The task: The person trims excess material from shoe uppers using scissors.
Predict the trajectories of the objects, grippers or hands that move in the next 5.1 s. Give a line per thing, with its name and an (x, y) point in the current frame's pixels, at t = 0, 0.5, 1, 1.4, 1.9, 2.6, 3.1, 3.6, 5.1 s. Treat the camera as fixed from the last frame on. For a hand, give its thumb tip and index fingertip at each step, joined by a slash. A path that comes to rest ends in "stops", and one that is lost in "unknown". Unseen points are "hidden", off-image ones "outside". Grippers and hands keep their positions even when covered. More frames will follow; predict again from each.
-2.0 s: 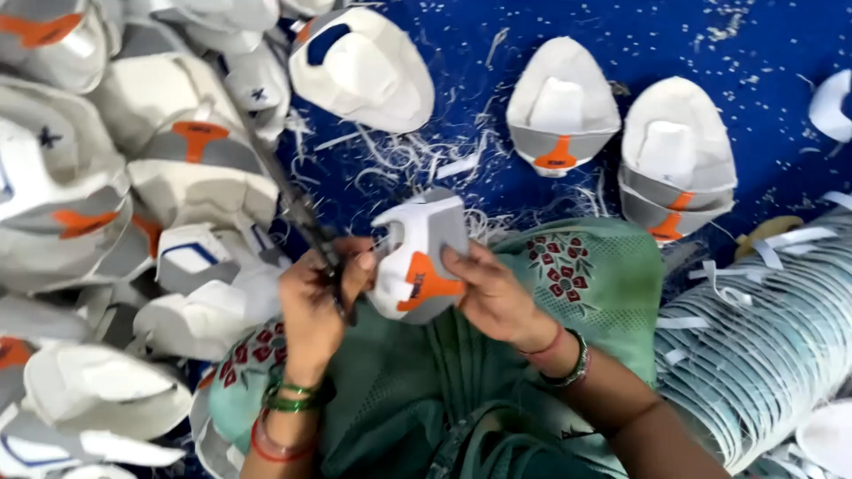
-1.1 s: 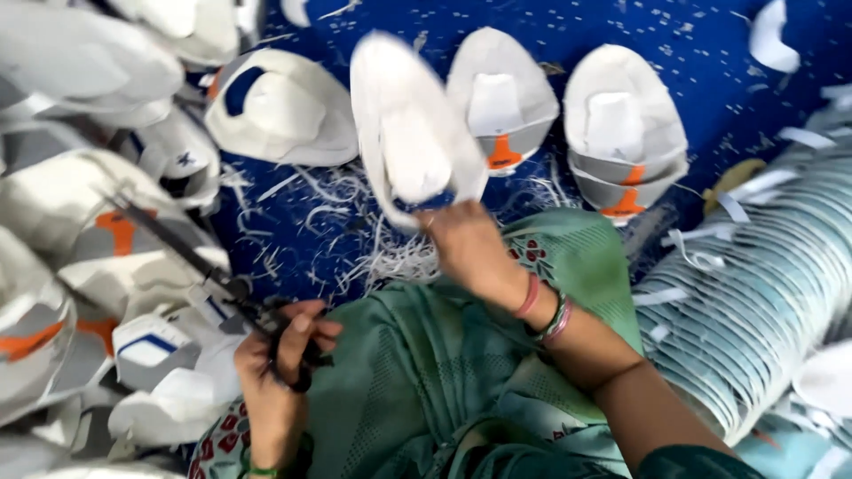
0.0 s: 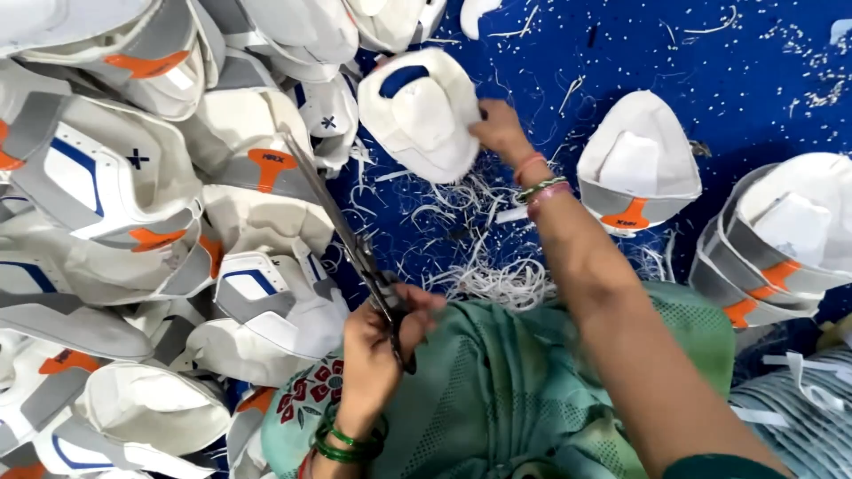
large black-handled scissors: (366, 273) (438, 274) (330, 227) (322, 234) (321, 242) hidden hidden hidden (289, 257)
white shoe upper with grey and orange heel: (799, 224) (799, 224) (799, 224) (799, 224) outside hidden hidden hidden outside
white shoe upper with grey and orange heel: (419, 113) (448, 232) (440, 243) (423, 258) (435, 193) stops
white shoe upper with grey and orange heel: (759, 273) (759, 273) (759, 273) (759, 273) (759, 273) (785, 245) outside (774, 256) (739, 286)
white shoe upper with grey and orange heel: (639, 162) (639, 162) (615, 146) (597, 155) stops
left hand: (420, 314)/(422, 302) (446, 298)/(412, 285) (391, 263)/(382, 299) (383, 275)/(380, 294) (391, 278)/(385, 265) unknown
right hand: (473, 123)/(478, 105) (524, 200)/(505, 200) (587, 214)/(587, 204) (681, 196)/(714, 171) (757, 264)/(752, 259) (774, 267)/(771, 259) outside (681, 297)/(698, 273) (773, 243)/(784, 248)

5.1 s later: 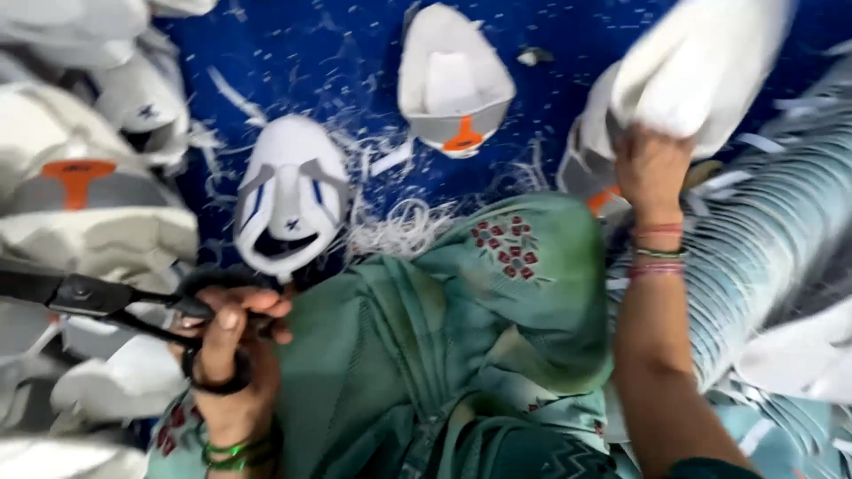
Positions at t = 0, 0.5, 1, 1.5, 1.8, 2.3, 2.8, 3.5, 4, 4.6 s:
large black-handled scissors: (93, 297) (75, 303) (67, 388) (163, 285) (100, 303) (138, 282) (246, 238) (262, 242) (277, 225) (254, 227)
white shoe upper with grey and orange heel: (699, 73) (636, 128) stops
white shoe upper with grey and orange heel: (290, 196) (290, 196) (261, 188) (337, 159) (313, 195) (332, 209) (384, 294) (409, 303) (396, 282) (402, 296)
left hand: (223, 314)/(238, 308) (194, 310)/(238, 291) (225, 338)/(231, 337) (280, 282)/(267, 299) (233, 279)/(221, 329) (263, 280)/(261, 309) (316, 285)/(313, 302) (312, 266)/(323, 279) (328, 262)/(328, 266) (310, 260)/(316, 274)
right hand: (623, 137)/(632, 139) (545, 157)/(558, 123) (321, 208)/(307, 195) (454, 200)/(426, 171) (446, 209)/(438, 179) (359, 316)/(339, 281) (340, 236)/(294, 211) (383, 226)/(384, 214) (383, 195)/(372, 169) (389, 197)/(391, 193)

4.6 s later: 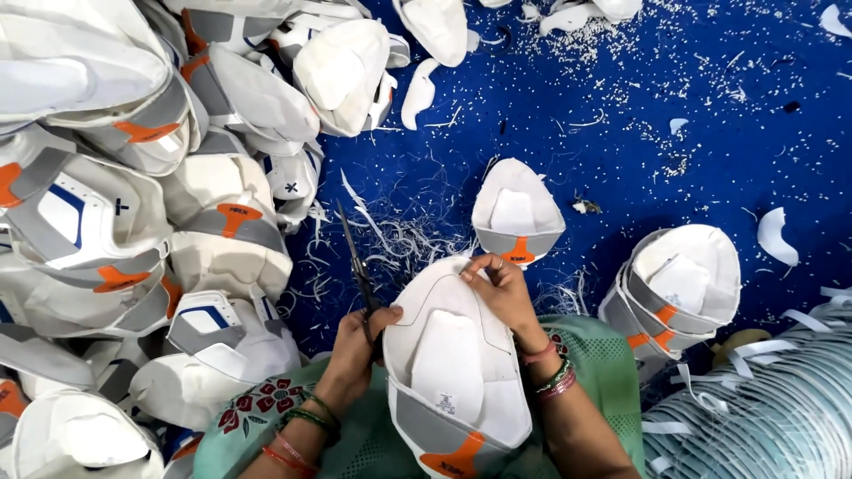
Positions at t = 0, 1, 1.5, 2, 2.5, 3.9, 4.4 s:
large black-handled scissors: (361, 273) (360, 276) (362, 272) (299, 275) (268, 272) (296, 266) (289, 287)
white shoe upper with grey and orange heel: (455, 366) (465, 366) (465, 363) (421, 270) (400, 254) (418, 272) (428, 216)
left hand: (395, 309)/(393, 324) (392, 305)/(391, 329) (396, 303)/(394, 328) (354, 293)/(361, 300) (334, 289)/(337, 289) (348, 299)/(354, 308) (336, 312)/(357, 309)
right hand: (464, 278)/(467, 275) (470, 278)/(466, 268) (464, 269)/(466, 265) (494, 245)/(475, 240) (489, 261)/(467, 242) (432, 365)/(414, 340) (429, 299)/(410, 266)

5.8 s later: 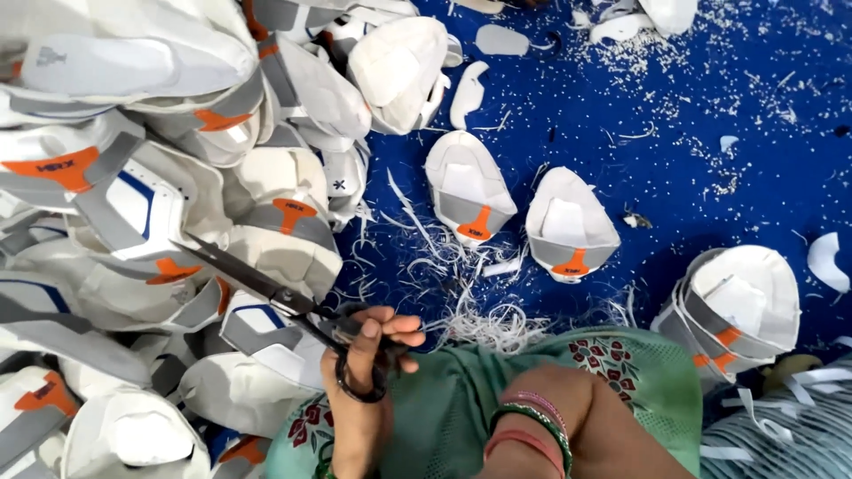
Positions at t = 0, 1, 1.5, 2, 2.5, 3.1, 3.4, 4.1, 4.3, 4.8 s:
large black-handled scissors: (290, 302) (329, 305) (348, 298) (355, 301) (434, 296) (328, 284) (337, 285) (382, 298) (342, 284) (304, 319)
white shoe upper with grey and orange heel: (469, 189) (517, 60) (504, 52) (504, 52) hidden hidden hidden hidden hidden hidden
white shoe upper with grey and orange heel: (317, 93) (317, 93) (317, 93) (339, 132) (474, 350) (472, 313) (483, 294) (487, 316) (480, 312) (494, 290)
left hand: (365, 322)/(385, 310) (385, 337)/(404, 337) (413, 337)/(428, 337) (420, 338)/(429, 336) (465, 364)/(450, 339) (417, 328)/(397, 316) (418, 324)/(405, 313) (428, 339)/(413, 312) (407, 317)/(399, 291) (356, 310)/(338, 301)
right hand: (452, 334)/(445, 317) (508, 120)/(513, 80) (350, 219)/(349, 183) (365, 198)/(353, 187) (501, 262)/(476, 262) (551, 260)/(545, 231) (541, 314)/(541, 280) (535, 328)/(531, 296) (508, 387)/(494, 377) (488, 389)/(471, 391)

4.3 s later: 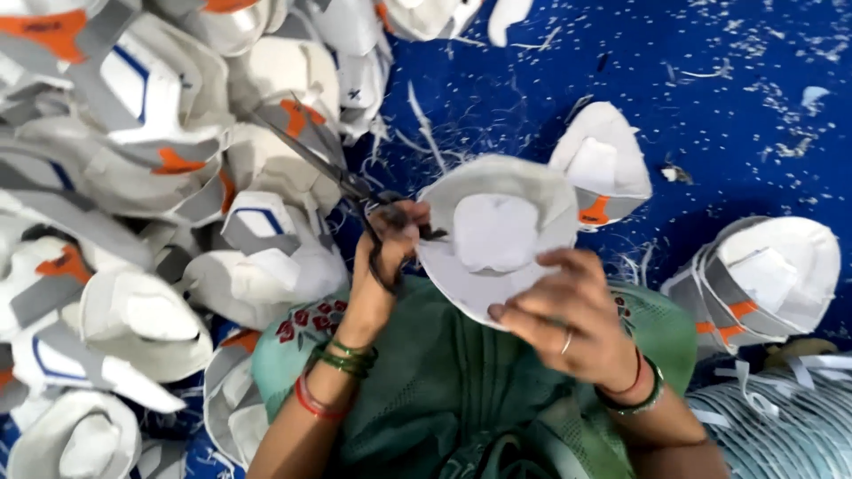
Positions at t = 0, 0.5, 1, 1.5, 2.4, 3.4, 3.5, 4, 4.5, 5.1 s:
large black-handled scissors: (353, 186) (309, 215) (293, 200) (373, 203) (412, 220) (417, 230) (396, 225) (353, 202) (258, 199) (310, 196)
white shoe upper with grey and orange heel: (497, 237) (510, 216) (427, 147) (561, 164) (648, 168) (633, 175) (633, 183) (595, 174) (433, 241) (461, 223)
left hand: (416, 233)/(413, 205) (363, 215)/(347, 204) (402, 244)/(378, 240) (392, 243)/(369, 241) (365, 257)/(350, 210) (366, 264)/(362, 235) (372, 263)/(366, 236) (418, 253)/(401, 228) (365, 232)/(340, 214) (407, 254)/(400, 228)
right hand: (509, 320)/(498, 307) (488, 319)/(470, 317) (544, 231)/(564, 183) (594, 220)/(579, 186) (689, 250)/(670, 190) (707, 234)/(668, 183) (706, 233)/(664, 188) (631, 244)/(608, 205) (523, 227)/(509, 205) (542, 259)/(540, 211)

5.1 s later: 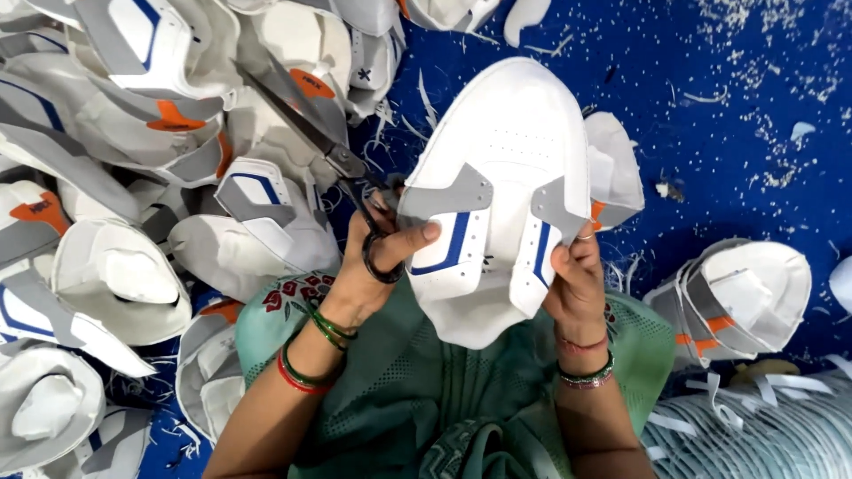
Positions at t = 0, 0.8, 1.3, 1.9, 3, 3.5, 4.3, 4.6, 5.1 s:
large black-handled scissors: (343, 162) (341, 165) (343, 165) (373, 168) (399, 222) (390, 160) (374, 174) (383, 176) (366, 184)
white shoe upper with grey and orange heel: (493, 202) (497, 207) (496, 208) (495, 222) (493, 214) (499, 288) (454, 190) (467, 173) (465, 176)
left hand: (433, 229)/(427, 205) (431, 240)/(427, 204) (426, 239)/(422, 214) (426, 232)/(428, 225) (439, 234)/(429, 222) (419, 209)/(420, 218) (420, 230)/(409, 209) (431, 225)/(419, 205) (425, 238)/(406, 234)
right hand: (560, 251)/(560, 205) (551, 266)/(568, 211) (552, 267)/(562, 218) (571, 232)/(549, 214) (511, 323)/(498, 297) (492, 361)/(489, 344) (560, 232)/(572, 196) (565, 234)/(560, 228) (579, 232)/(577, 222)

